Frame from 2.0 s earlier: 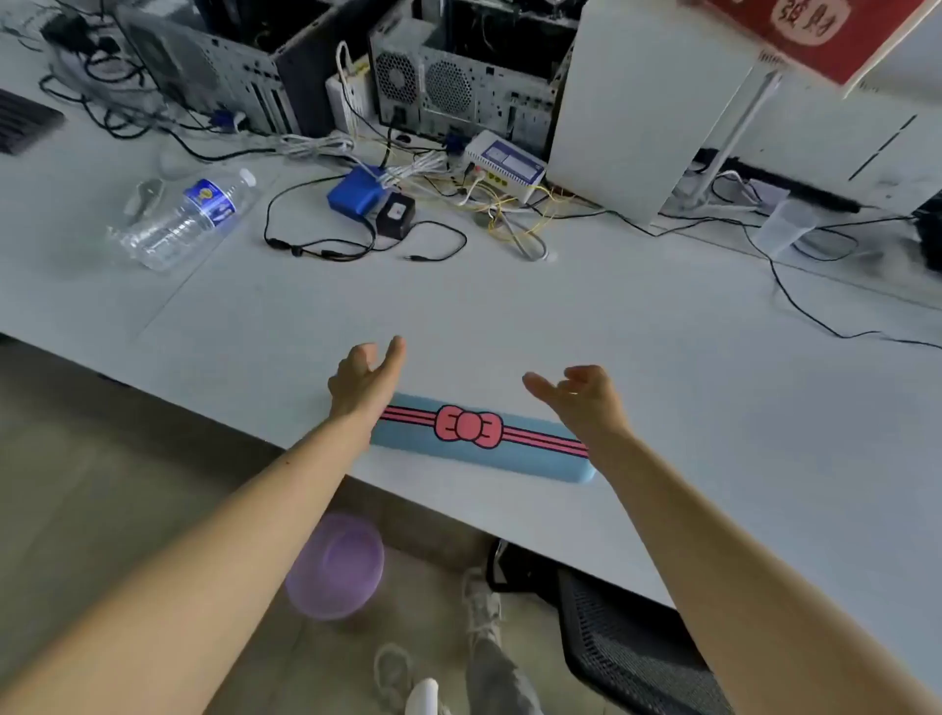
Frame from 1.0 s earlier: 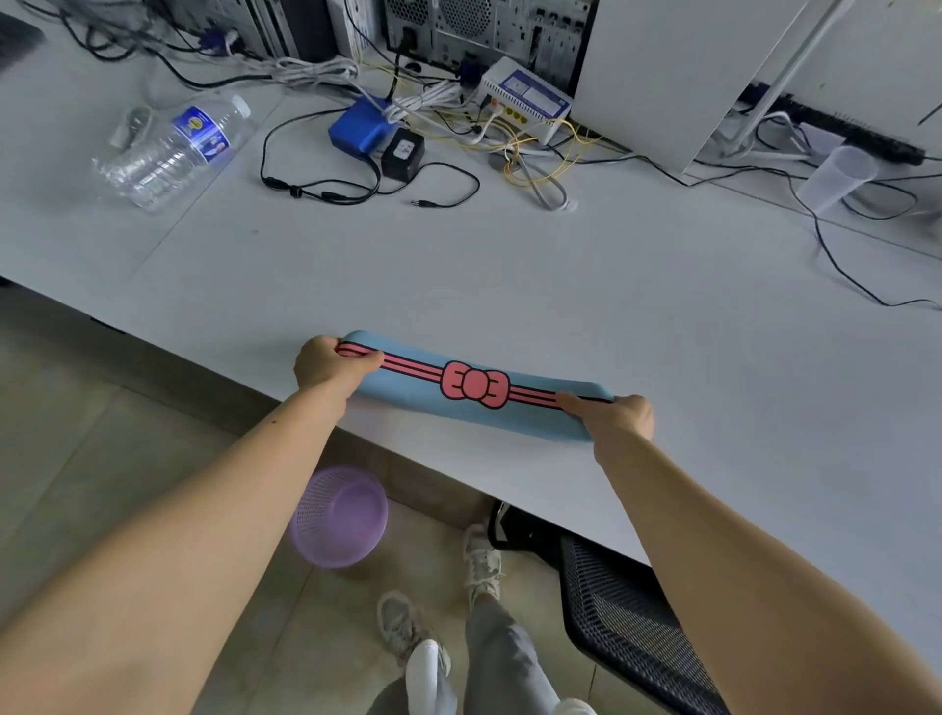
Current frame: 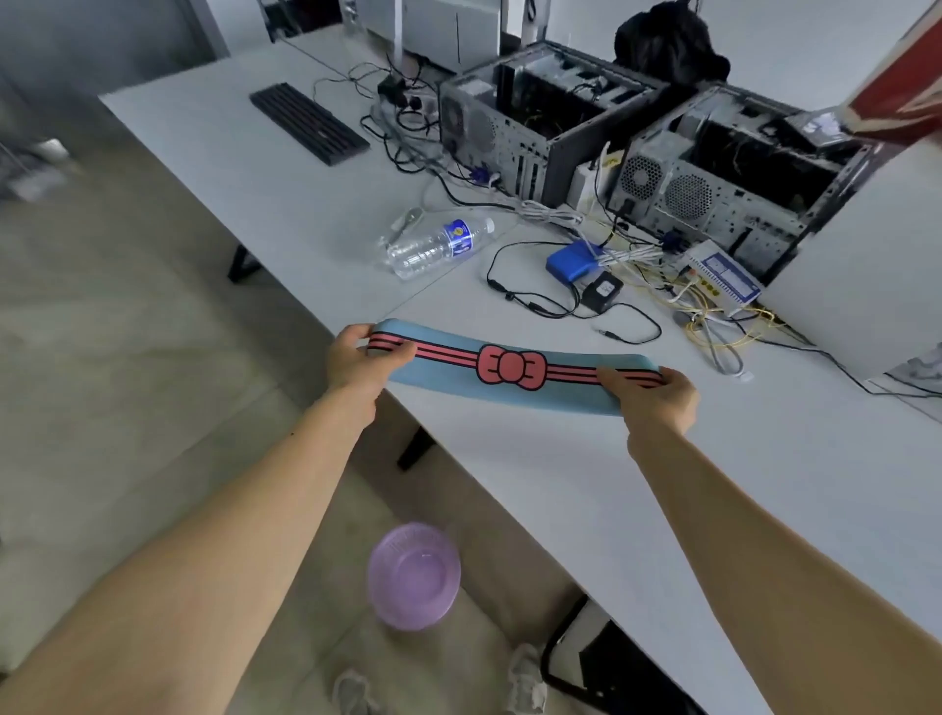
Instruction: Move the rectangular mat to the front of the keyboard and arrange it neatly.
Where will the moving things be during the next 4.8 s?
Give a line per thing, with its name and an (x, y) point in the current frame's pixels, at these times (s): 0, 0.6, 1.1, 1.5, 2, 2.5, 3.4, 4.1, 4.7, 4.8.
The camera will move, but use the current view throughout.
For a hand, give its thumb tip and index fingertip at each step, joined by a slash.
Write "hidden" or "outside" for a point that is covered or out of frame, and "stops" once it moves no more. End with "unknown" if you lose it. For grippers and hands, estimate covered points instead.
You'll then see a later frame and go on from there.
blue rectangular mat with pink bow: (511, 370) (317, 304) (263, 214) (220, 167) (177, 119) (179, 83) (212, 93) (232, 128) stops
left hand: (417, 345)/(389, 329) (236, 291)/(219, 275) (195, 210)/(183, 203) (164, 168)/(156, 164) (138, 114)/(132, 105) (149, 79)/(148, 76) (206, 90)/(210, 90) (221, 121)/(225, 119) stops
right hand: (599, 363)/(644, 367) (417, 295)/(475, 298) (352, 207)/(400, 215) (299, 162)/(351, 171) (247, 127)/(291, 140) (238, 90)/(277, 105) (246, 109)/(266, 126) (265, 144)/(285, 164) (270, 152)/(297, 171) (268, 153)/(299, 163)

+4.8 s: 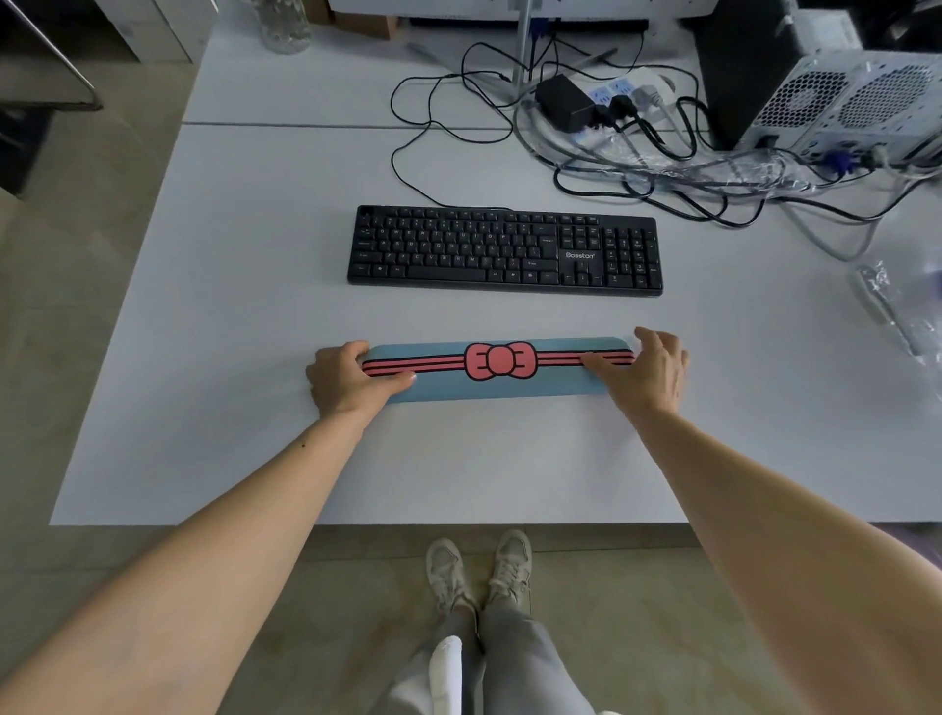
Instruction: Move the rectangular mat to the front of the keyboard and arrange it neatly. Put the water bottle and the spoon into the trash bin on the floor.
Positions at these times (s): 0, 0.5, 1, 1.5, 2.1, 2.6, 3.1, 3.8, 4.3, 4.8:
left hand: (421, 375)/(381, 360) (425, 408)/(389, 340) (424, 405)/(389, 340) (421, 403)/(391, 337) (420, 397)/(393, 330) (419, 397)/(394, 328) (429, 385)/(402, 320) (496, 334)/(489, 304) (638, 342)/(625, 320) (862, 383)/(833, 363)
right hand: (587, 355)/(635, 330) (566, 396)/(601, 329) (568, 394)/(600, 331) (566, 394)/(602, 334) (566, 395)/(605, 339) (566, 394)/(605, 338) (570, 390)/(611, 333) (627, 356)/(654, 329) (752, 375)/(769, 360) outside

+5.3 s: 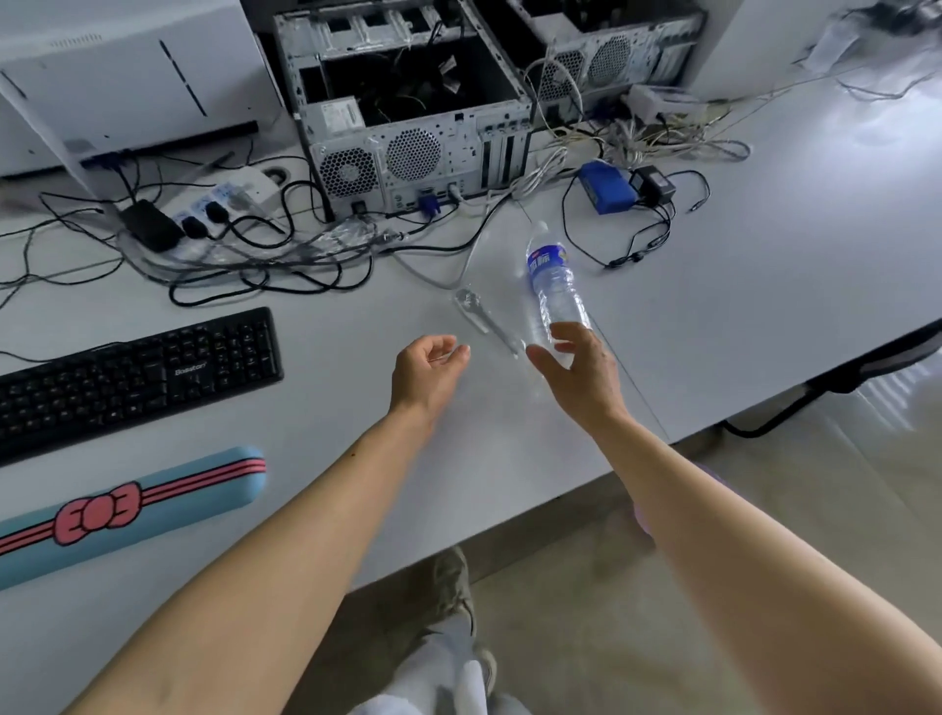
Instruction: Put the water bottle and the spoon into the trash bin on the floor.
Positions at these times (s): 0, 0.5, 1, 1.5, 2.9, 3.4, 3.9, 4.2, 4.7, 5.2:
clear water bottle with blue label: (558, 292) (558, 292) (551, 288) (570, 311) (842, 468) (822, 503) (773, 513) (739, 513) (716, 518) (717, 529)
spoon in clear plastic wrapper: (487, 321) (487, 321) (489, 321) (522, 335) (777, 475) (788, 513) (739, 518) (714, 519) (700, 521) (685, 513)
left hand: (465, 349)/(455, 343) (494, 309)/(466, 318) (509, 320)/(476, 333) (537, 340)/(528, 352) (804, 486)/(775, 481) (812, 522)/(789, 522) (754, 526)/(732, 527) (719, 521)/(711, 527) (697, 520)/(704, 526) (694, 510)/(686, 514)
right hand: (530, 347)/(549, 328) (545, 301)/(584, 281) (539, 305)/(564, 288) (568, 327)/(574, 315) (863, 493)/(854, 456) (850, 528)/(826, 497) (781, 526)/(783, 516) (742, 524)/(748, 527) (719, 520)/(726, 531) (722, 509)/(727, 528)

